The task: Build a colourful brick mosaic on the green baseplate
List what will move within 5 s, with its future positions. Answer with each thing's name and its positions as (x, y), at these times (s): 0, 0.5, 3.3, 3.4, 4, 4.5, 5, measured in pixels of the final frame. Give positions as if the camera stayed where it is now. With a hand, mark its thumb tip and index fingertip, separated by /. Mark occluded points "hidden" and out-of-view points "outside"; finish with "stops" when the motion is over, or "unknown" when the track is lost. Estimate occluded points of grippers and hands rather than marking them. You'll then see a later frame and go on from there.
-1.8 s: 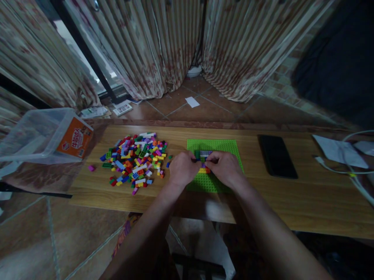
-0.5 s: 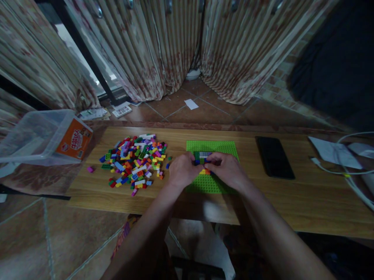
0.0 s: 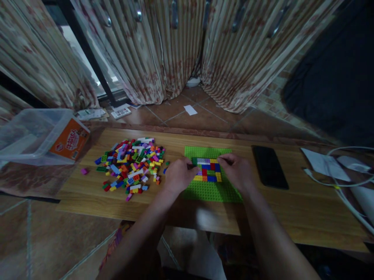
small lime green brick: hidden hidden hidden hidden (227, 165) (223, 167) (211, 171)
left hand: (197, 168)/(193, 169) (192, 168)/(193, 169) (151, 146)/(159, 147) (152, 146)/(159, 147) (198, 163)/(200, 168) (203, 165)/(206, 167) (200, 165)/(203, 166)

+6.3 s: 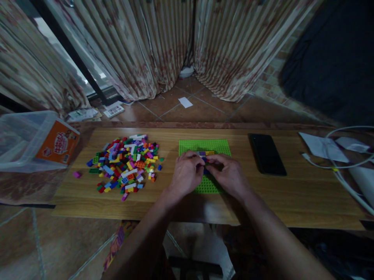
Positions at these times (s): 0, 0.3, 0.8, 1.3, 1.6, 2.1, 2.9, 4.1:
left hand: (201, 166)/(206, 166) (200, 166)/(205, 166) (199, 167)/(205, 165) (192, 161)/(197, 158) (193, 162)/(198, 160) (195, 164)/(200, 164) (202, 168)/(205, 164) (201, 169)/(205, 171)
right hand: (208, 166)/(204, 160) (210, 167)/(207, 165) (208, 168)/(207, 167) (208, 171)/(207, 169) (207, 168)/(208, 165) (204, 169)/(207, 169) (208, 166)/(204, 164) (209, 167)/(203, 170)

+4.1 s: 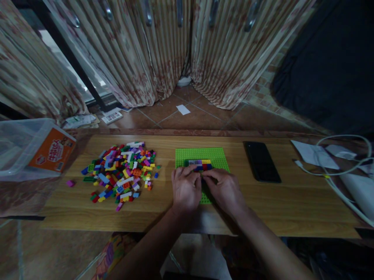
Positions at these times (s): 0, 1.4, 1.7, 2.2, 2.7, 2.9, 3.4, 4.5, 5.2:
left hand: (198, 176)/(202, 179) (197, 175)/(201, 177) (196, 175)/(200, 176) (196, 175)/(200, 177) (195, 175)/(200, 175) (195, 176)/(199, 171) (185, 172)/(190, 166) (188, 172)/(193, 169) (190, 172)/(193, 167)
right hand: (206, 175)/(200, 178) (205, 175)/(200, 178) (204, 174)/(199, 177) (203, 174)/(198, 175) (203, 173)/(198, 173) (203, 172)/(199, 172) (200, 175)/(197, 167) (198, 177)/(199, 172) (209, 171)/(205, 171)

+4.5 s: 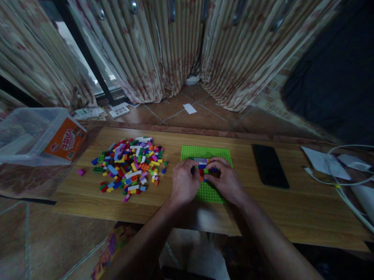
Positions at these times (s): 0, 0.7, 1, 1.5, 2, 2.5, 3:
left hand: (195, 170)/(200, 167) (197, 170)/(200, 165) (201, 170)/(194, 158) (200, 170)/(193, 155) (203, 170)/(194, 153) stops
right hand: (204, 175)/(205, 171) (217, 171)/(212, 171) (215, 175)/(207, 176) (214, 175)/(206, 176) (227, 165)/(221, 165) (224, 167)/(217, 166) (219, 168)/(212, 167)

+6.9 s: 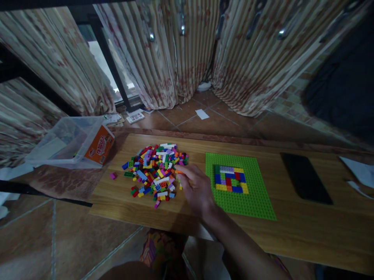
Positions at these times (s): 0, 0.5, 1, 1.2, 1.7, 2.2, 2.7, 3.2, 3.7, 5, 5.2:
small orange brick: (178, 171) (216, 167) (239, 176) (238, 177) (240, 180) stops
right hand: (181, 174)/(172, 168) (213, 172)/(212, 163) (239, 180)/(236, 176) (238, 183)/(235, 177) (240, 185)/(236, 179) (241, 185)/(235, 180) (244, 179)/(240, 174) (243, 178)/(242, 179) (243, 178)/(241, 179) (243, 178)/(240, 176) (248, 172)/(246, 174)

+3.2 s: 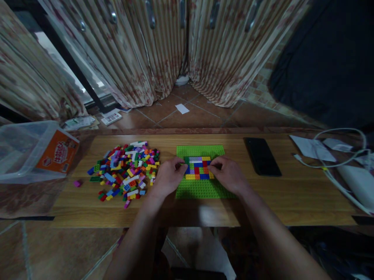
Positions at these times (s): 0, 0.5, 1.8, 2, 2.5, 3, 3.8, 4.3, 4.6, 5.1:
left hand: (185, 165)/(186, 165) (196, 167)/(200, 169) (204, 170)/(205, 173) (186, 160)/(190, 157) (181, 163)/(183, 157) (188, 163)/(184, 154) (193, 166)/(185, 156) (191, 168)/(186, 157) (191, 168)/(186, 157) (191, 169)/(184, 155)
right hand: (209, 166)/(210, 167) (210, 166)/(209, 168) (210, 166)/(208, 165) (213, 160)/(212, 162) (218, 151)/(216, 151) (213, 156)/(211, 153) (202, 165)/(207, 154) (201, 165)/(206, 153) stops

